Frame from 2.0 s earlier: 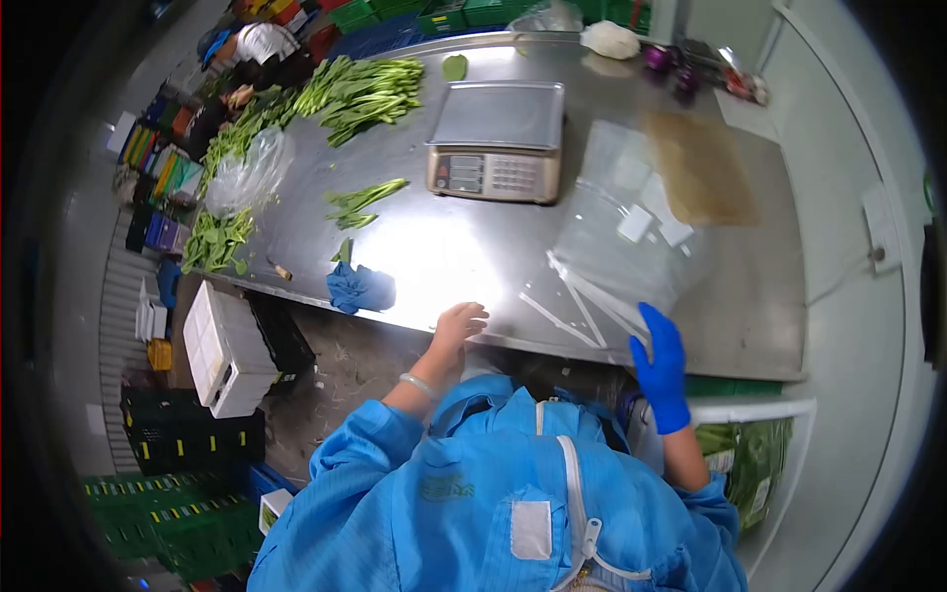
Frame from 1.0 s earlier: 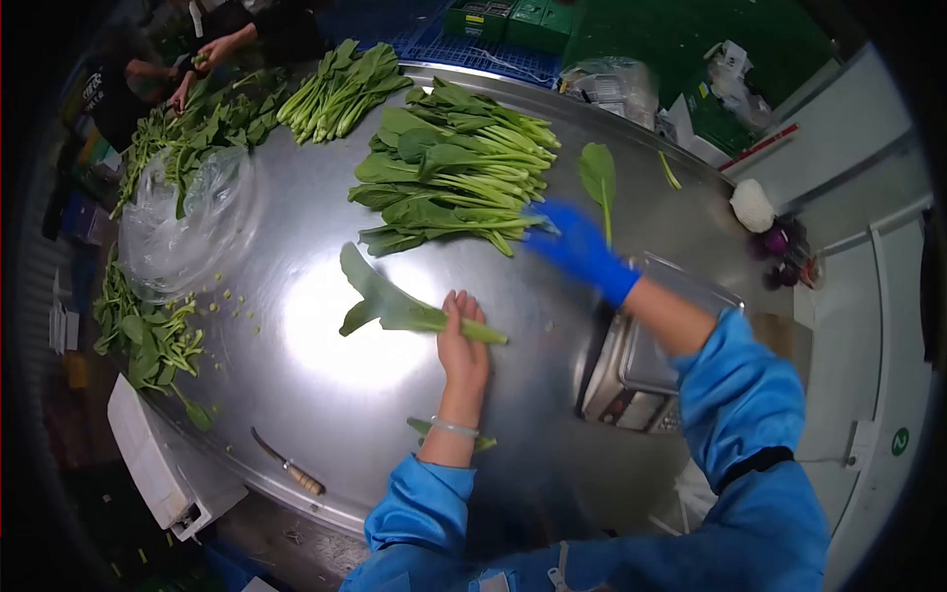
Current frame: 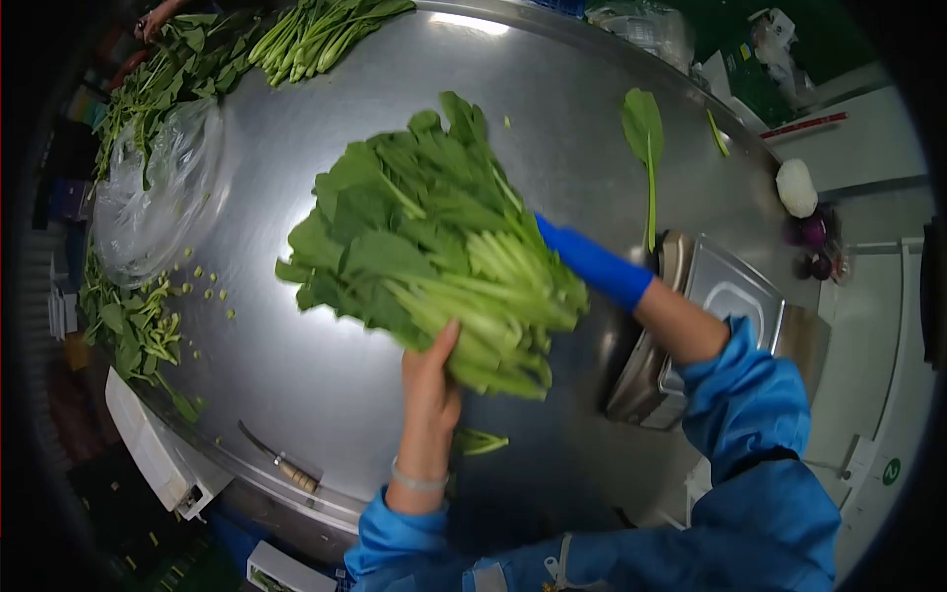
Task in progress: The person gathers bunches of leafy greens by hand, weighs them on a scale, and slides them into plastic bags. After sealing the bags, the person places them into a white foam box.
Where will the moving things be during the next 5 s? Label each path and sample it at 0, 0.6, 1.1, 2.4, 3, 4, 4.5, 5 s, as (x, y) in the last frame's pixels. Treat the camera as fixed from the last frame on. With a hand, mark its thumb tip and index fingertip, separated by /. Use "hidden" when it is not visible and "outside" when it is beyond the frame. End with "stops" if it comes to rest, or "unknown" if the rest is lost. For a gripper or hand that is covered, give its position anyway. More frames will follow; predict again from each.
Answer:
bunch of leafy greens: (466, 207) (485, 312) (523, 312) (597, 330) (726, 418) (765, 332) (757, 339) (757, 339)
pile of leafy greens: (414, 281) (399, 338) stops
leafy green stalk: (377, 319) (351, 470) (476, 379) hidden hidden hidden hidden hidden
tan plastic sheet: (803, 343) (803, 343) (803, 343) (803, 343) (803, 343) (803, 343) (787, 356) (759, 434)
left hand: (451, 325)/(438, 300) (377, 459)/(377, 448) (501, 379)/(489, 357) (591, 432)/(569, 400) (688, 521)/(677, 493) (736, 369)/(722, 338) (594, 495)/(586, 485) (669, 425)/(662, 416)
right hand: (533, 221)/(512, 237) (496, 378)/(513, 319) (540, 367)/(530, 337) (597, 449)/(593, 419) (667, 513)/(659, 465) (756, 376)/(773, 353) (772, 407)/(776, 404) (755, 446)/(754, 436)

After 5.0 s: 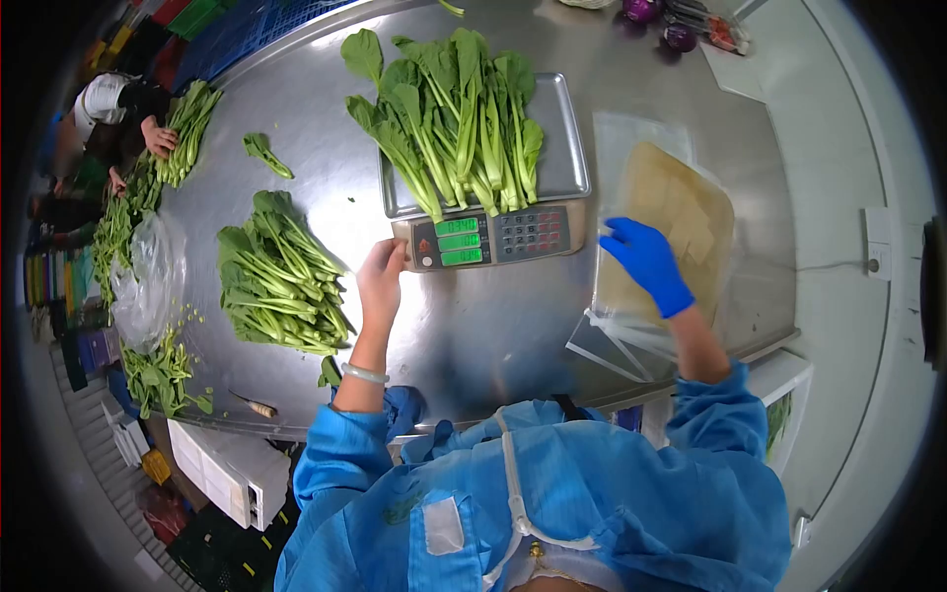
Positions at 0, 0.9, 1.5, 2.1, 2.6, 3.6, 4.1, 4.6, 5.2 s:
bunch of leafy greens: (453, 126) (453, 126) (453, 126) (453, 126) (453, 126) (673, 246) (664, 247) (698, 271) (680, 291)
slender leafy stalk: hidden (526, 128) (506, 184) (643, 70) (621, 53) stops
small single-leaf stalk: hidden hidden hidden (332, 272) (328, 227) (328, 227) hidden hidden hidden
tan plastic sheet: (669, 237) (670, 251) (670, 251) (670, 251) (670, 251) (670, 251) (680, 265) (685, 282) (665, 288)
left hand: (402, 246)/(404, 243) (480, 168)/(459, 146) (495, 232)/(500, 231) (354, 276)/(357, 273) (365, 208)/(361, 196) (662, 286)/(651, 251) (621, 253)/(612, 241) (671, 280)/(661, 283) (639, 326)/(653, 294)
right hand: (605, 240)/(611, 230) (531, 168)/(546, 160) (512, 235)/(511, 242) (601, 146)/(606, 143) (554, 127)/(565, 129) (672, 288)/(691, 279) (729, 306)/(735, 289) (695, 311)/(690, 308) (643, 321)/(647, 300)

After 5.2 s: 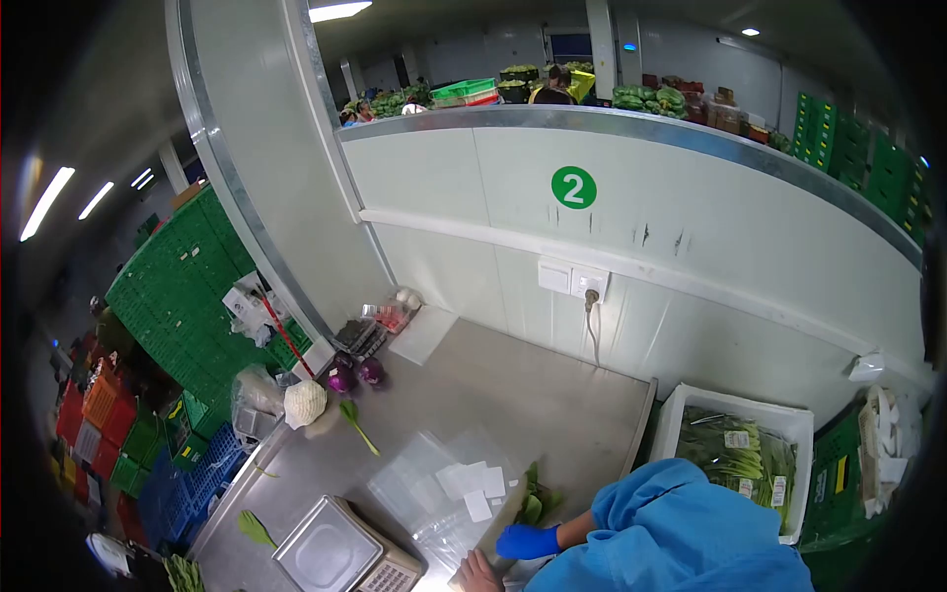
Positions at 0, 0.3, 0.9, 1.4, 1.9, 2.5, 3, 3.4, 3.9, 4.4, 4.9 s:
bunch of leafy greens: (518, 515) (515, 515) (546, 561) (617, 556) (614, 580) (594, 582) (562, 569) (515, 562) (494, 587) (504, 586) (479, 588)
tan plastic sheet: (506, 525) (508, 525) (546, 560) (617, 555) (618, 580) (599, 581) (559, 563) (511, 555) (484, 577) (492, 576) (466, 570)
clear plastic bag: hidden hidden hidden (476, 534) (487, 530) (490, 539) (486, 538) (482, 534) (477, 573) (493, 580) outside
left hand: (499, 568)/(475, 552) (492, 570)/(476, 552) (492, 552)/(495, 543) (510, 553)/(506, 554) (516, 562)/(511, 557) (515, 550)/(511, 549) (530, 543)/(527, 539) (476, 552)/(461, 545) outside outside outside
right hand: (507, 559)/(495, 548) (519, 553)/(480, 540) (582, 560)/(567, 547) (637, 565)/(620, 556) (633, 585)/(619, 574) (598, 580)/(589, 580) (553, 561)/(545, 559) (512, 556)/(506, 544) outside/(541, 567) outside (523, 586)/(525, 579)

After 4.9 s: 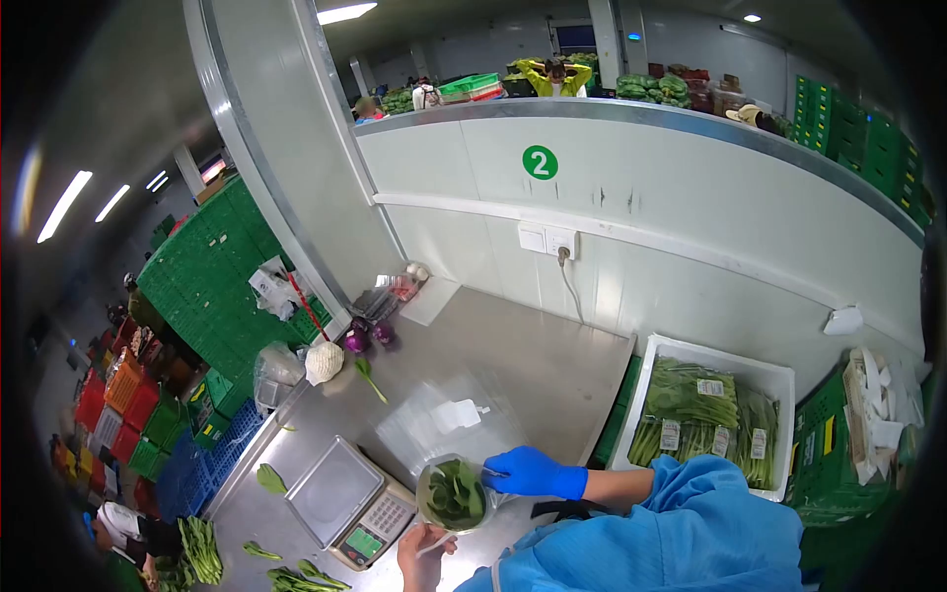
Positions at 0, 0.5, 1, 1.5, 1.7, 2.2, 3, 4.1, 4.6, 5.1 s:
bunch of leafy greens: (454, 493) (475, 489) (466, 472) (480, 494) (483, 502) (474, 500) (529, 534) (533, 538) (528, 541) (526, 546)
tan plastic sheet: (453, 496) (480, 492) (494, 448) (469, 385) (404, 380) stops
clear plastic bag: (454, 496) (475, 491) (470, 501) (487, 498) (483, 505) (467, 499) (536, 541) (540, 542) (535, 546) (531, 550)
left hand: (425, 527)/(442, 528) (443, 522)/(465, 528) (446, 509)/(465, 515) (451, 529)/(469, 536) (451, 534)/(469, 539) (398, 527)/(419, 531) outside/(553, 591) outside outside outside
right hand: (487, 479)/(491, 476) (496, 467)/(503, 462) (461, 505)/(470, 495) (542, 462)/(508, 442) (519, 499)/(501, 477) (482, 476)/(475, 466) (609, 539)/(603, 535) outside outside (684, 550)/(678, 549)

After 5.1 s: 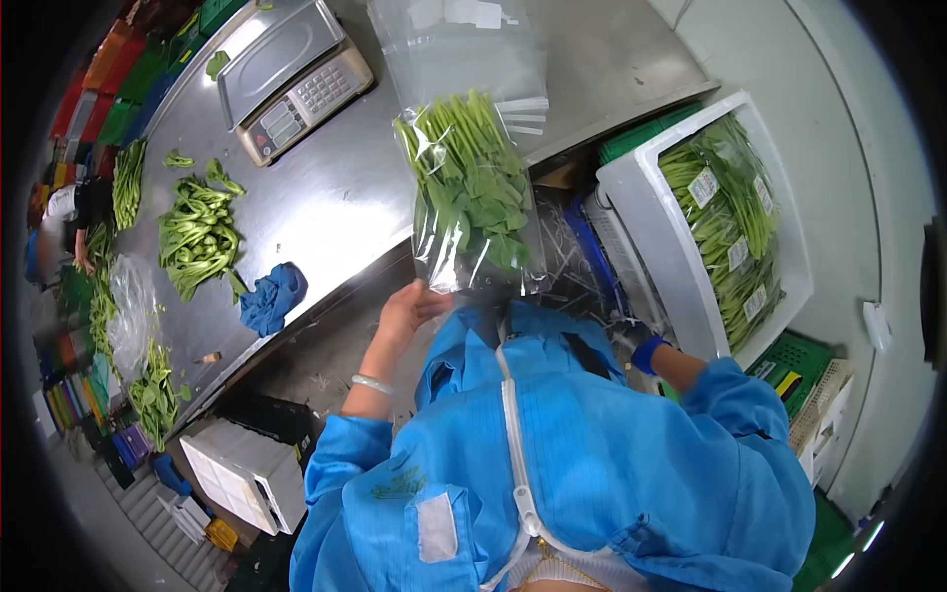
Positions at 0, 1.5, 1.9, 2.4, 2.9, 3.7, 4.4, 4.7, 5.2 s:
bunch of leafy greens: (471, 185) (448, 150) (666, 161) (837, 189) (861, 213) (849, 256) (789, 263) (775, 249) (792, 248)
clear plastic bag: (472, 195) (442, 149) (666, 161) (834, 183) (861, 210) (848, 253) (789, 263) (775, 249) (792, 248)
left hand: (418, 282)/(432, 284) (369, 151)/(379, 143) (561, 123)/(563, 115) (776, 110)/(781, 100) (877, 167)/(874, 166) (834, 219)/(824, 220) (717, 231)/(730, 216) (722, 236)/(730, 214) (714, 228)/(730, 210)
right hand: (612, 337)/(607, 329) (516, 172)/(496, 133) (700, 161)/(697, 117) (815, 221)/(814, 203) (748, 250)/(753, 229) (804, 323)/(800, 299) (805, 311)/(795, 306) (794, 280)/(792, 286) (772, 227)/(793, 224)

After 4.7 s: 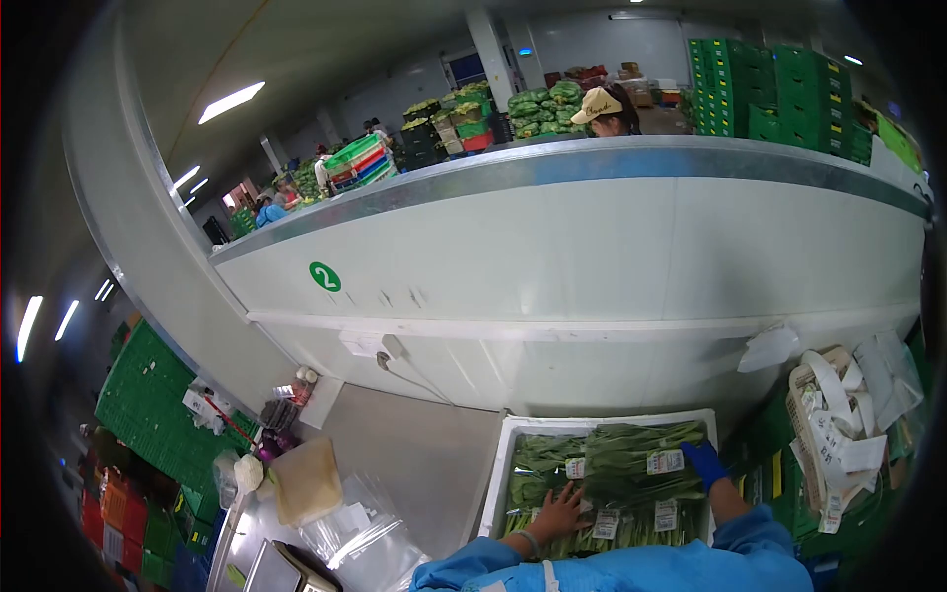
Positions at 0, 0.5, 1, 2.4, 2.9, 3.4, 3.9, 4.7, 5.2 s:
bunch of leafy greens: (641, 462) (634, 467) (615, 480) hidden hidden hidden hidden hidden hidden
bunch of leafy greens: hidden hidden hidden outside outside outside outside (271, 579) (272, 581)
clear plastic bag: (641, 462) (634, 467) (615, 480) hidden hidden hidden hidden hidden hidden
left hand: (588, 523)/(585, 497) (572, 533)/(572, 508) outside outside outside unknown
right hand: (682, 445)/(694, 435) (612, 469)/(625, 439) (561, 476)/(564, 449) outside outside outside outside (298, 557)/(284, 542) (315, 499)/(311, 495)

